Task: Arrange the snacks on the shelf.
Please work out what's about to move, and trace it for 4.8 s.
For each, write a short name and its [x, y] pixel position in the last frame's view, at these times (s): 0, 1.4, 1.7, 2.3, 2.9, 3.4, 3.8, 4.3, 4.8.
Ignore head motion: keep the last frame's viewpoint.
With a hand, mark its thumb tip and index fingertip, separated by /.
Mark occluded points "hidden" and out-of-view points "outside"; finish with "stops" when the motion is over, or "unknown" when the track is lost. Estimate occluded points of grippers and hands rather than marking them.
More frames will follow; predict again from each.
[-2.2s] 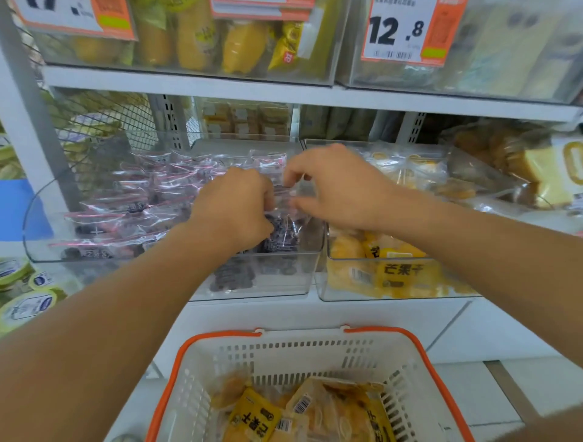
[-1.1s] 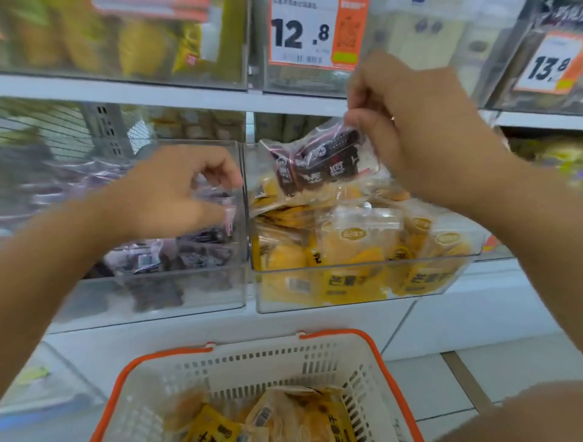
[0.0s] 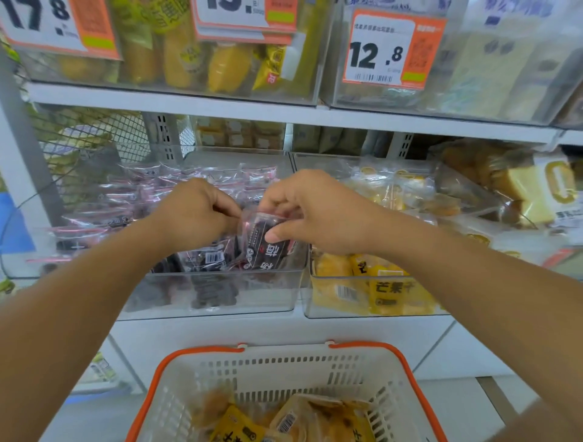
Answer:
dark snack packet with pink edges: [266, 244] [262, 259] stops
yellow dried mango packet: [396, 283] [396, 283] [404, 263] [419, 208] [325, 415] [302, 406] outside hidden hidden
bunch of yellow dried mango packets: [484, 285] [484, 285] [486, 268] [525, 220] outside outside outside hidden hidden
left hand: [243, 226]/[250, 225] [410, 261]/[390, 220] [408, 253]/[389, 203] [409, 175]/[403, 172] [327, 349]/[320, 340] [313, 355]/[320, 348] [405, 221]/[393, 224] [350, 231]/[339, 198] [347, 231]/[324, 217]
right hand: [266, 241]/[267, 224] [473, 249]/[481, 187] [486, 255]/[484, 235] [557, 165]/[532, 172] [544, 269]/[516, 261] [396, 398]/[387, 398] [442, 244]/[428, 244] [310, 214]/[324, 206] [389, 241]/[375, 216]

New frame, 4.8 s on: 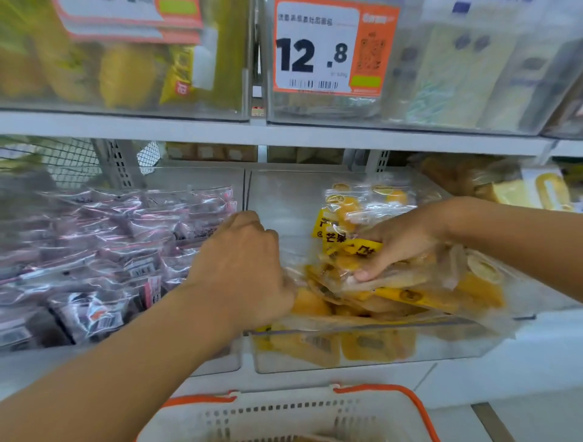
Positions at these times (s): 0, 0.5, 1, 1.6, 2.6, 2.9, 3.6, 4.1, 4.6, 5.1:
yellow dried mango packet: hidden hidden [327, 306] [343, 213] [285, 224] [280, 236] hidden hidden hidden hidden
yellow dried mango packet: hidden hidden hidden hidden [334, 225] [318, 228] [298, 231] [284, 228] [280, 227] hidden
yellow dried mango packet: hidden hidden hidden hidden hidden hidden hidden hidden [338, 259] [285, 231]
left hand: [301, 270]/[276, 251] [278, 260]/[289, 234] [311, 255]/[290, 262] [300, 175]/[285, 196] [266, 197]/[272, 176] [296, 203]/[293, 199] [286, 219]/[278, 161] [268, 201]/[278, 155] [269, 204]/[264, 178] [312, 178]/[289, 193]
right hand: [356, 278]/[347, 239] [265, 270]/[268, 275] [320, 283]/[324, 289] [348, 170]/[340, 213] [343, 186]/[341, 194] [313, 185]/[321, 195] [309, 207]/[323, 212] [292, 239]/[303, 228] [324, 276]/[330, 256] [300, 215]/[313, 220]

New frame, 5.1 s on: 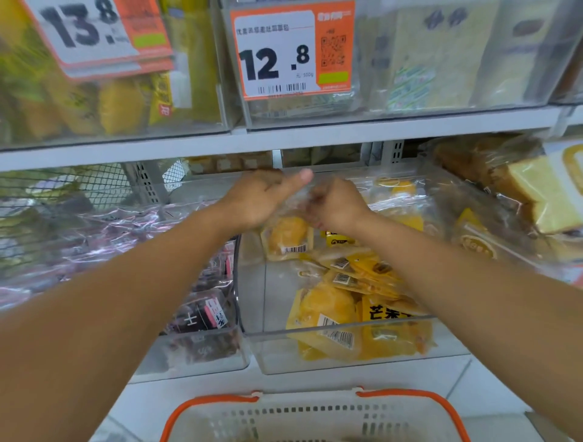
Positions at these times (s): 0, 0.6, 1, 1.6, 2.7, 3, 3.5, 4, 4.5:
yellow dried mango packet: [288, 232] [277, 242] hidden hidden hidden hidden hidden hidden hidden
yellow dried mango packet: hidden [315, 232] [289, 232] [289, 263] hidden hidden hidden hidden hidden
yellow dried mango packet: hidden hidden [377, 270] [358, 241] [302, 229] [298, 255] [283, 212] [273, 214] hidden
yellow dried mango packet: hidden hidden hidden hidden hidden hidden [327, 268] [308, 247] [295, 242]
left hand: [307, 178]/[290, 195] [307, 168]/[291, 192] [273, 195]/[271, 178] [334, 248]/[326, 216] [259, 228]/[259, 193] [309, 270]/[292, 170] [296, 227]/[287, 200] [287, 218]/[288, 227] [276, 218]/[276, 204]
right hand: [304, 216]/[315, 220] [320, 203]/[328, 217] [328, 291]/[352, 269] [323, 218]/[317, 220] [356, 262]/[355, 232] [339, 220]/[323, 197] [365, 312]/[346, 264] [306, 195]/[314, 201] [303, 204]/[323, 206]

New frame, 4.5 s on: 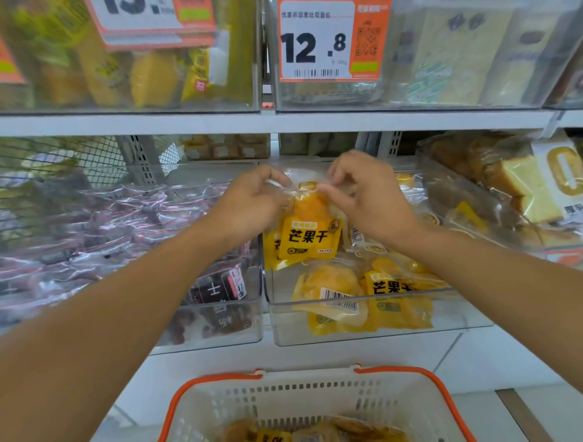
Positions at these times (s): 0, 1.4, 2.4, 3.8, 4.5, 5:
yellow dried mango packet: [310, 223] [296, 227] hidden hidden hidden hidden
yellow dried mango packet: [330, 293] [326, 269] [303, 245] hidden hidden hidden
yellow dried mango packet: hidden hidden [339, 287] [304, 258] [288, 257] [293, 269]
yellow dried mango packet: hidden hidden hidden [348, 278] [317, 271] [297, 232]
left hand: [292, 200]/[293, 187] [275, 204]/[297, 180] [282, 208]/[291, 186] [311, 221]/[292, 210] [317, 229]/[308, 212] [309, 215]/[281, 207]
right hand: [319, 187]/[337, 190] [340, 282]/[331, 250] [387, 292]/[382, 253] [357, 300]/[367, 255] [336, 233]/[330, 233] [367, 266]/[362, 259]

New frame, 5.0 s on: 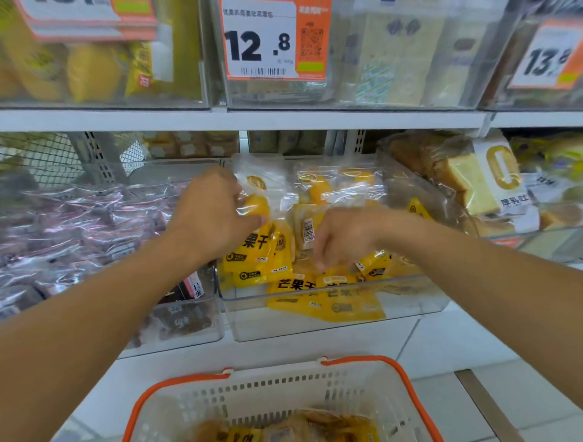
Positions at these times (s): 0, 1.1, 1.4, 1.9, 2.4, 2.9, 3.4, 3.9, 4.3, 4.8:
yellow dried mango packet: [257, 230] [259, 227] [258, 228] [243, 271] hidden hidden hidden hidden hidden hidden
yellow dried mango packet: [299, 284] [313, 264] [317, 225] [281, 260] [260, 257] [275, 247] hidden hidden hidden hidden
yellow dried mango packet: [351, 290] [364, 248] [372, 226] [336, 240] [281, 300] [283, 299] [273, 278] [275, 274] [273, 278] [272, 260]
left hand: [267, 212]/[240, 205] [274, 224]/[248, 218] [274, 219]/[245, 220] [252, 238]/[252, 240] [276, 203]/[272, 194] [271, 245]/[271, 221] [281, 261]/[265, 233] [277, 253]/[266, 228] [272, 252]/[257, 234] [250, 221]/[255, 218]
right hand: [326, 260]/[323, 253] [336, 226]/[360, 218] [337, 196]/[353, 193] [307, 207]/[310, 207] [265, 257]/[264, 222] [338, 279]/[328, 275] [258, 214]/[267, 217] [281, 208]/[273, 203] [296, 149]/[268, 186] [288, 271]/[285, 248]

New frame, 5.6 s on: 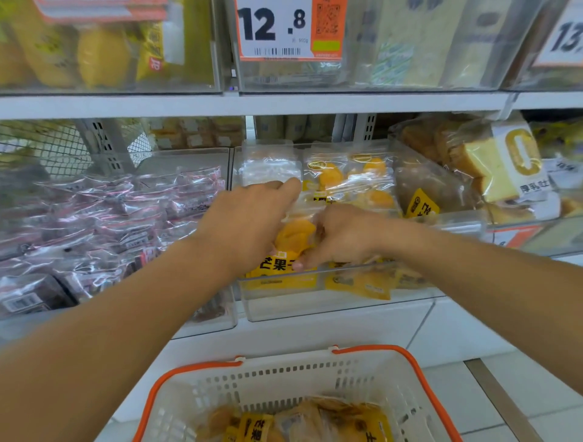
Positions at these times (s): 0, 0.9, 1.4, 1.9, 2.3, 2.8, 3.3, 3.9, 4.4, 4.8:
yellow dried mango packet: [287, 248] [279, 264] [279, 266] [284, 270] [277, 266] [265, 275] hidden hidden hidden hidden
yellow dried mango packet: hidden [346, 239] [336, 244] [350, 242] [342, 219] [311, 251] [307, 266] [285, 275] stops
yellow dried mango packet: hidden hidden hidden hidden hidden hidden hidden [370, 241] [389, 240] [360, 249]
left hand: [276, 236]/[285, 200] [307, 220]/[275, 209] [299, 238]/[276, 207] [315, 256]/[337, 190] [305, 245]/[324, 195] [298, 195]/[310, 182] [289, 261]/[313, 181] [310, 259]/[308, 195] [308, 242]/[294, 199] [287, 253]/[268, 220]
right hand: [294, 270]/[319, 255] [292, 177]/[303, 184] [345, 223]/[349, 238] [339, 216]/[325, 212] [359, 202]/[338, 200] [331, 231]/[327, 239] [310, 254]/[350, 262] [370, 256]/[374, 221] [390, 204]/[389, 214] [403, 258]/[392, 248]

